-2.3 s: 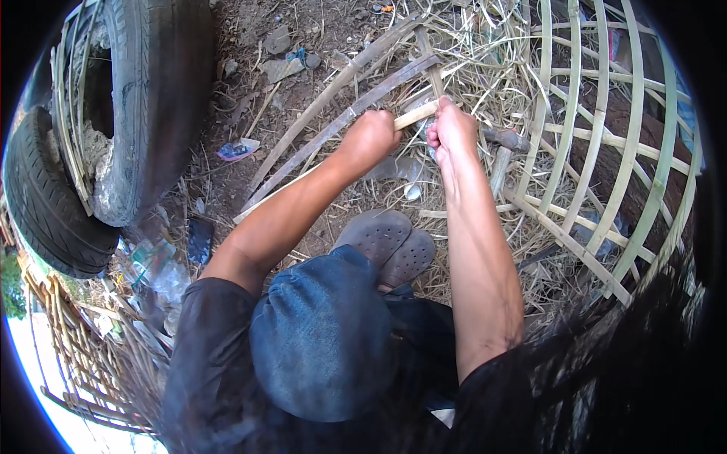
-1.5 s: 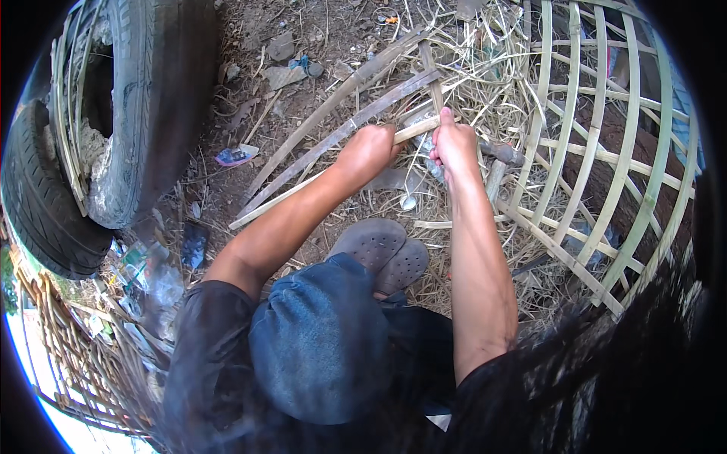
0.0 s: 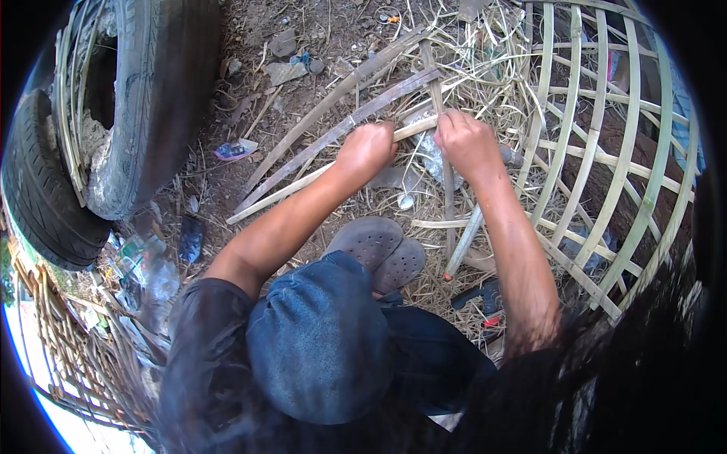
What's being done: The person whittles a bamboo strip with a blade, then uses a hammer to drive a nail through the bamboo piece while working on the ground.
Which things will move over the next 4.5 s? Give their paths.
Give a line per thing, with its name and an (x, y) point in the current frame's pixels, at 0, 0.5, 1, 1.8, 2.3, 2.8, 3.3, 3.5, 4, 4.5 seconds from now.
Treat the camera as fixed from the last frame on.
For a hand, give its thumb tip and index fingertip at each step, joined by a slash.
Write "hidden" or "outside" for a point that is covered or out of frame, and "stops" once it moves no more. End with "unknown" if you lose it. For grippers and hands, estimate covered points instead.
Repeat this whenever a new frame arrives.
pale bamboo strip: (336, 167) (332, 166) (350, 170) (356, 194) (355, 199) (364, 195) (356, 204) (354, 205) (343, 194) (353, 197)
left hand: (392, 144)/(384, 138) (392, 144)/(385, 137) (415, 161)/(390, 157) (419, 193)/(387, 179) (419, 196)/(389, 187) (425, 198)/(404, 182) (417, 208)/(390, 190) (416, 212)/(388, 193) (408, 185)/(384, 179) (412, 198)/(385, 186)
right hand: (440, 128)/(446, 126) (446, 127)/(446, 127) (451, 152)/(453, 150) (470, 166)/(458, 197) (459, 170)/(448, 199) (468, 162)/(455, 191) (452, 176)/(447, 199) (451, 176)/(445, 199) (440, 159)/(437, 177) (447, 184)/(445, 190)

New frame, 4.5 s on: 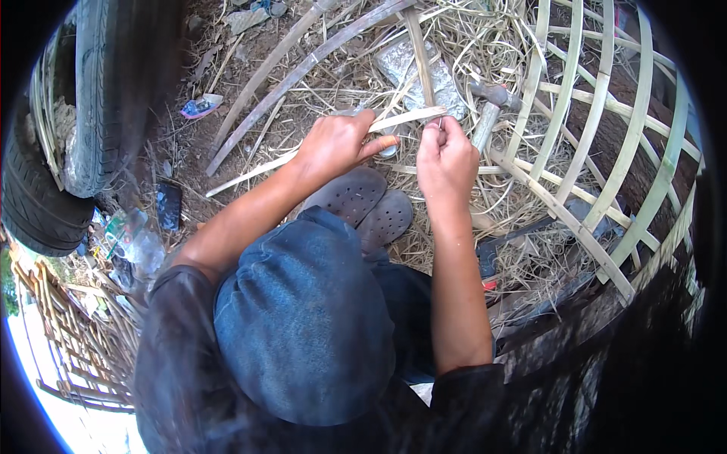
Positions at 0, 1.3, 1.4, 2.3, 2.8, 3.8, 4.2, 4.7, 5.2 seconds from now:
pale bamboo strip: (326, 143) (320, 121) (319, 119) (334, 118) (328, 120) (256, 242) outside (235, 411) (247, 414)
left hand: (393, 143)/(363, 130) (390, 132)/(352, 131) (389, 129)/(352, 128) (398, 115)/(362, 122) (391, 120)/(366, 120) (358, 266)/(303, 188) outside/(266, 449) (270, 396)/(237, 395) (271, 401)/(236, 394)
right hand: (433, 125)/(432, 134) (416, 95)/(427, 105) (415, 91)/(428, 100) (443, 105)/(456, 111) (421, 85)/(439, 72) (487, 267)/(452, 282) outside (327, 431)/(333, 435) (353, 429)/(340, 434)

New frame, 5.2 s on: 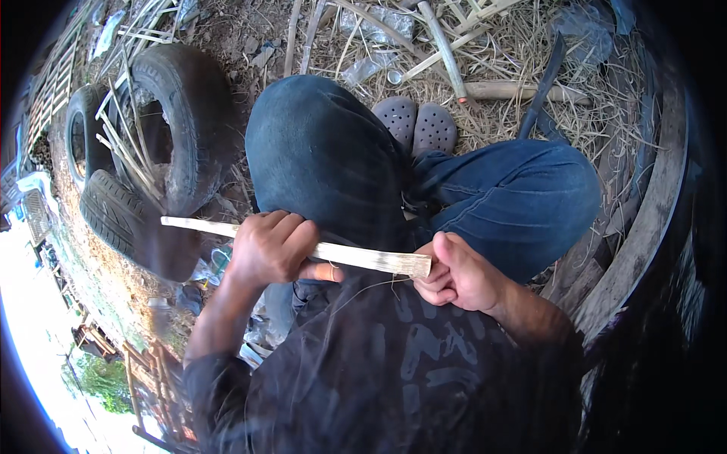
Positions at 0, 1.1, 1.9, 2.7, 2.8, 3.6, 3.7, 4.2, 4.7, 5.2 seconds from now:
pale bamboo strip: (295, 245) (363, 282) (366, 273) (473, 245) (472, 245) (478, 243) (479, 244) (482, 240) (485, 233) (454, 251)
small metal nail: hidden hidden (439, 224) hidden hidden hidden hidden hidden (565, 224) (560, 225)
left hand: (343, 271)/(295, 246) (367, 325)/(380, 278) (396, 292)/(373, 273) (491, 265)/(471, 240) (490, 264)/(470, 239) (490, 252)/(469, 239) (491, 255)/(470, 241) (497, 251)/(470, 242) (502, 245)/(468, 241) (477, 282)/(444, 259)
right hand: (430, 240)/(434, 290) (432, 240)/(433, 234) (441, 231)/(444, 227) (608, 214)/(597, 191) (606, 212)/(593, 189) (602, 212)/(583, 187) (605, 209)/(583, 187) (609, 202)/(583, 183) (613, 222)/(583, 198) (557, 229)/(562, 224)

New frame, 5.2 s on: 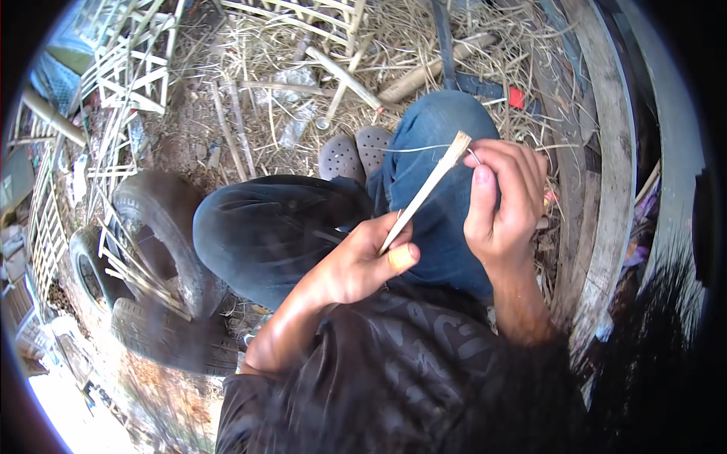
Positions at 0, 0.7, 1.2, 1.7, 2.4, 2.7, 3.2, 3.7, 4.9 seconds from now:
pale bamboo strip: (392, 236) (348, 256) (351, 248) (320, 237) (189, 146) (261, 146) (269, 140) (272, 142) (276, 146)
hammer with pale handle: (340, 74) (340, 74) (340, 74) (340, 74) (340, 74) (340, 74) (340, 74) (340, 74) (354, 63)
small metal nail: (475, 157) (411, 155) (394, 143) (373, 126) hidden hidden hidden hidden hidden
left hand: (420, 251)/(396, 249) (394, 291)/(351, 269) (396, 260)/(358, 257) (364, 235)/(345, 236) (227, 102)/(211, 139) (260, 110)/(264, 138) (285, 114)/(275, 131) (283, 111)/(285, 128) (275, 107)/(287, 133)
right hand: (474, 162)/(476, 155) (418, 156)/(425, 154) (400, 142)/(411, 149) (379, 134)/(387, 136) (242, 34)/(251, 35) (279, 95)/(289, 88) (267, 98)/(270, 93) (268, 98)/(266, 92) (359, 84)/(368, 80)

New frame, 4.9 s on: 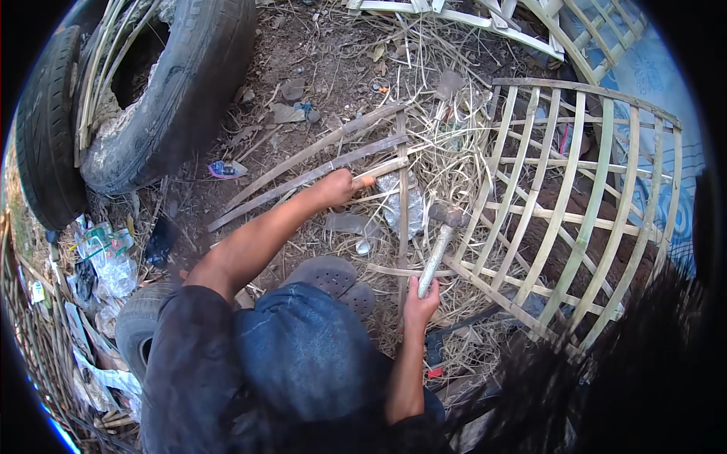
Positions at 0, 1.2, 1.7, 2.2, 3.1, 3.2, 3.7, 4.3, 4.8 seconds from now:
pale bamboo strip: (324, 191) (315, 206) (317, 207) (316, 208) (316, 208) (311, 210) stops
hammer with pale handle: (436, 252) (459, 213) (450, 211) (443, 210) (445, 204) (434, 206) (436, 216) (455, 211) (448, 223)
left hand: (373, 181)/(342, 198) (378, 188)/(346, 203) (381, 190)/(350, 204) (381, 191)/(350, 205) (386, 192)/(353, 204) (380, 194)/(349, 206) (385, 196)/(352, 206) stops
right hand: (416, 276)/(422, 277) (447, 256)/(464, 245) (449, 252)/(465, 229) (449, 250)/(463, 224) (452, 256)/(468, 221) (443, 253)/(455, 219) (443, 258)/(455, 228) (458, 260)/(475, 226) (449, 264)/(464, 235)

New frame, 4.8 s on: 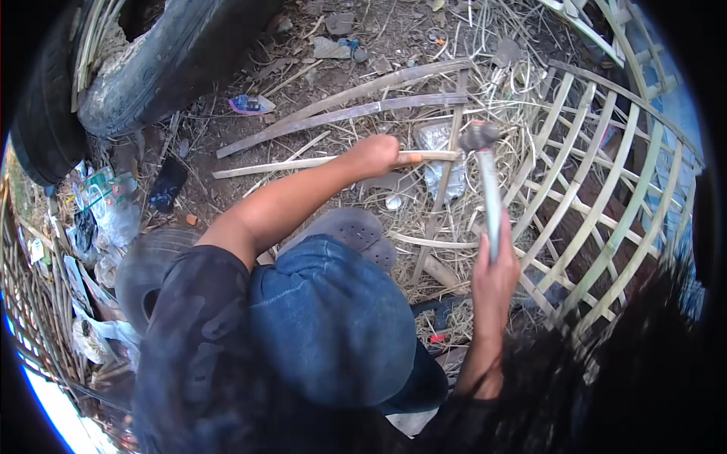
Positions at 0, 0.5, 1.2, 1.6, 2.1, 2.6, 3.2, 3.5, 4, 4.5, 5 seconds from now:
pale bamboo strip: (338, 161) (338, 157) (339, 157) (343, 155) (344, 155) (340, 160) (374, 296) outside outside outside outside
hammer with pale handle: (491, 193) (497, 203) (514, 195) (491, 214) (484, 229) (469, 223) (457, 254) stops
left hand: (422, 156)/(382, 154) (417, 157)/(377, 158) (415, 159)/(376, 159) (415, 162)/(382, 159) (417, 161)/(376, 160) (412, 166)/(374, 159) (449, 329)/(400, 286) outside outside outside outside
right hand: (488, 237)/(507, 210) (491, 251)/(513, 224) (501, 232)/(515, 217) (479, 238)/(488, 224) (465, 253)/(473, 241) (456, 239)/(463, 231) (500, 367)/(502, 339) outside outside outside outside

